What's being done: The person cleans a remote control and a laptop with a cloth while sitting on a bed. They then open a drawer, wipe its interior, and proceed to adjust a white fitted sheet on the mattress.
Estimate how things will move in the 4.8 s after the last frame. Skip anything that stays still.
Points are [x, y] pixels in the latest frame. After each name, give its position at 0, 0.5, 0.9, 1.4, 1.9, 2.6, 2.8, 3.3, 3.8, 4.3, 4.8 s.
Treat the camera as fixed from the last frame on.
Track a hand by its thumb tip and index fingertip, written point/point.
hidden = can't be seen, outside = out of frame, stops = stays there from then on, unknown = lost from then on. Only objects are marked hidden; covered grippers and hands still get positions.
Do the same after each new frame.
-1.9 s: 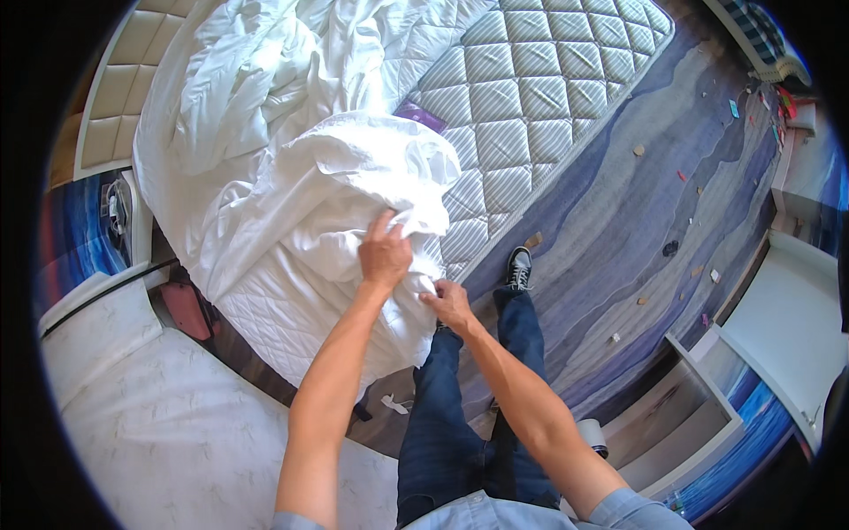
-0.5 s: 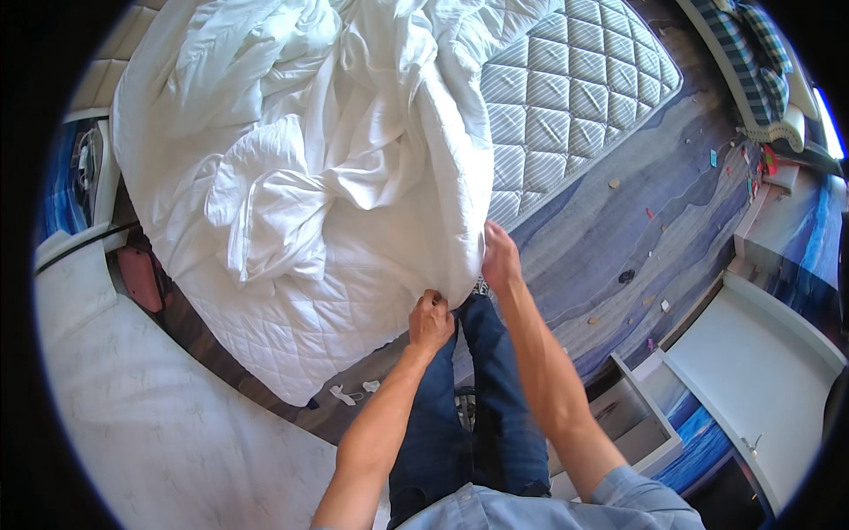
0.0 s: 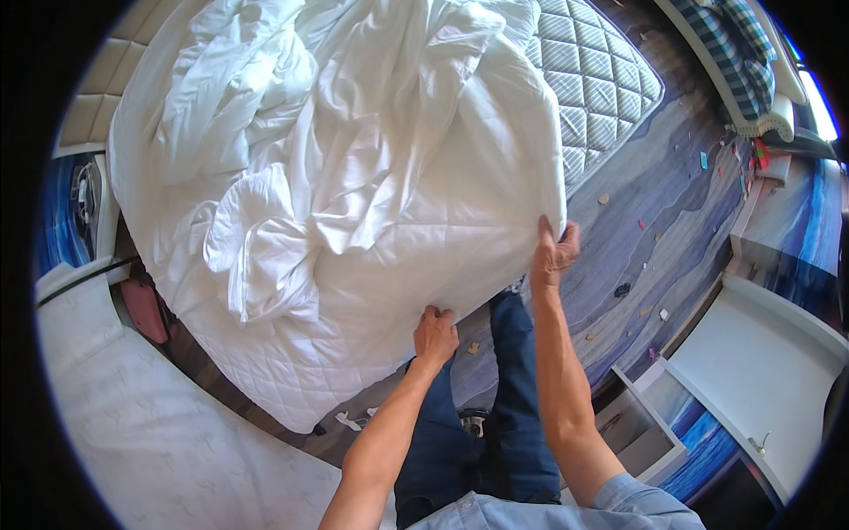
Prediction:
white quilted mattress pad: [405, 252] [438, 187] [490, 147] [508, 125] [561, 76] [560, 95] [568, 91] [567, 91] [566, 65] [553, 74] [566, 66]
left hand: [451, 325]/[448, 320] [501, 289]/[496, 286] [534, 245]/[531, 249] [548, 189]/[548, 194] [592, 138]/[592, 138] [615, 146]/[617, 143] [624, 134]/[623, 133] [642, 135]/[643, 140] [658, 152]/[663, 155] [655, 151]/[661, 163] [664, 152]/[663, 158]
right hand: [540, 217]/[548, 221] [556, 131]/[547, 127] [598, 190]/[599, 187] [602, 136]/[595, 136] [652, 123]/[658, 124] [623, 72]/[618, 62] [621, 66]/[605, 64] [647, 72]/[648, 78] [660, 93]/[657, 95] [652, 103]/[652, 109] [640, 141]/[630, 138]

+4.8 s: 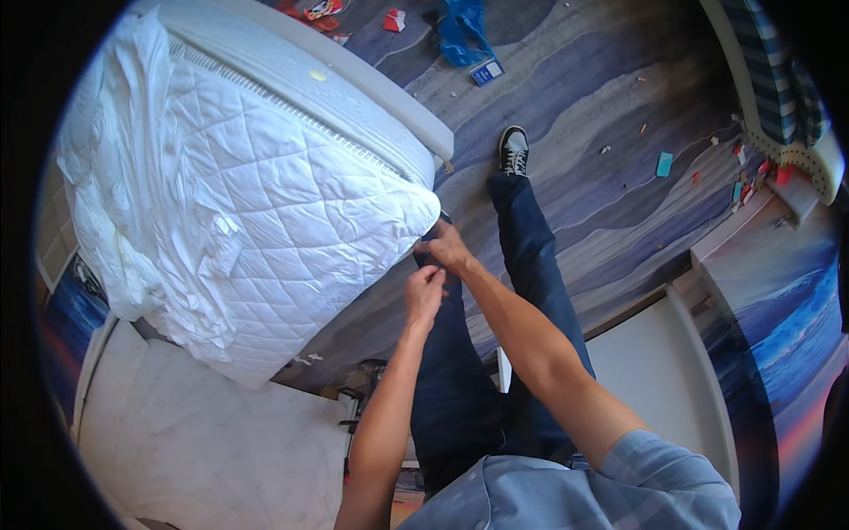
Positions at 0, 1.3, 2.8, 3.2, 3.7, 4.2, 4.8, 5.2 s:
white quilted mattress pad: [272, 212] [285, 173] [258, 165] [240, 169] [235, 147] [225, 137] [218, 139] [227, 135]
left hand: [443, 269]/[446, 272] [387, 194]/[397, 178] [425, 172]/[429, 170] [414, 162]/[414, 158] [405, 132]/[394, 132] [399, 139]/[396, 134] [390, 127]/[393, 120] [397, 111]/[400, 110]
right hand: [415, 244]/[416, 226] [435, 190]/[437, 188] [428, 158]/[424, 163] [407, 171]/[401, 177] [406, 173]/[400, 175] [393, 186]/[389, 188] [374, 209]/[373, 216] [384, 213]/[381, 219]

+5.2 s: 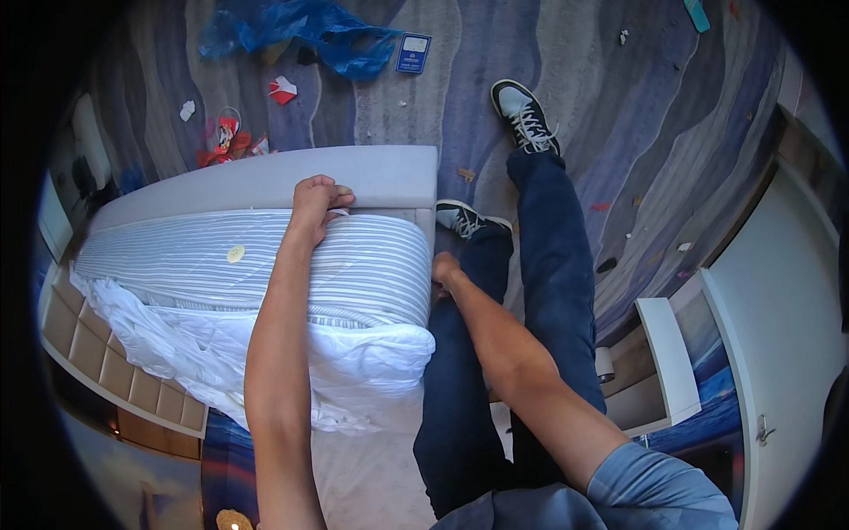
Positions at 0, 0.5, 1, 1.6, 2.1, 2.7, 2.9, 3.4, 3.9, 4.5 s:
white quilted mattress pad: [225, 338] [230, 336] [239, 372] [241, 403] [228, 400] [266, 402] [245, 443] [241, 412] [226, 396] [204, 417]
crumpled white bed sheet: [159, 344] [159, 344] [159, 344] [159, 344] [159, 344] [159, 344] [159, 344] [159, 344] [159, 344] [157, 385]
left hand: [341, 191]/[343, 187] [308, 199]/[309, 197] [329, 267]/[325, 255] [347, 251]/[347, 242] [337, 254]/[338, 244] [302, 269]/[289, 258] [290, 282]/[269, 263] [283, 252]/[264, 241] [329, 237]/[312, 221] [173, 261]/[193, 256]
right hand: [425, 270]/[428, 276] [421, 273]/[424, 278] [450, 254]/[453, 260] [507, 216]/[520, 221] [390, 139]/[411, 142] [195, 280]/[195, 256] [190, 293]/[190, 271] [175, 252]/[172, 234] [185, 233]/[178, 214] [142, 296]/[144, 297]

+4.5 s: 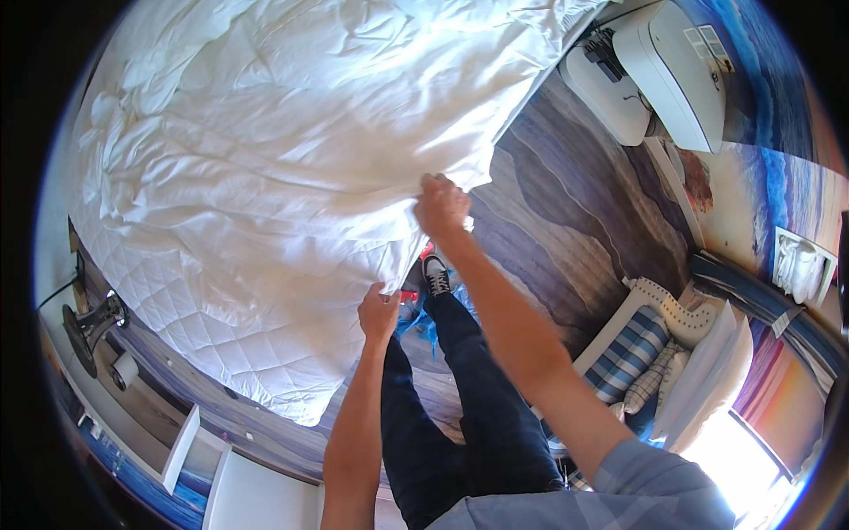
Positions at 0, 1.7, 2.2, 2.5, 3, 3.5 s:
white quilted mattress pad: [279, 311] [324, 242] [472, 16] outside stops
crumpled white bed sheet: [345, 146] [469, 41] outside outside outside outside
left hand: [396, 293]/[382, 287] [415, 231]/[433, 238] [499, 101]/[505, 118] [520, 53]/[517, 56] [466, 0]/outside outside
right hand: [422, 197]/[419, 188] [491, 145]/[497, 146] [545, 59]/[548, 50] [542, 33]/[537, 25] [563, 4]/[546, 17] outside

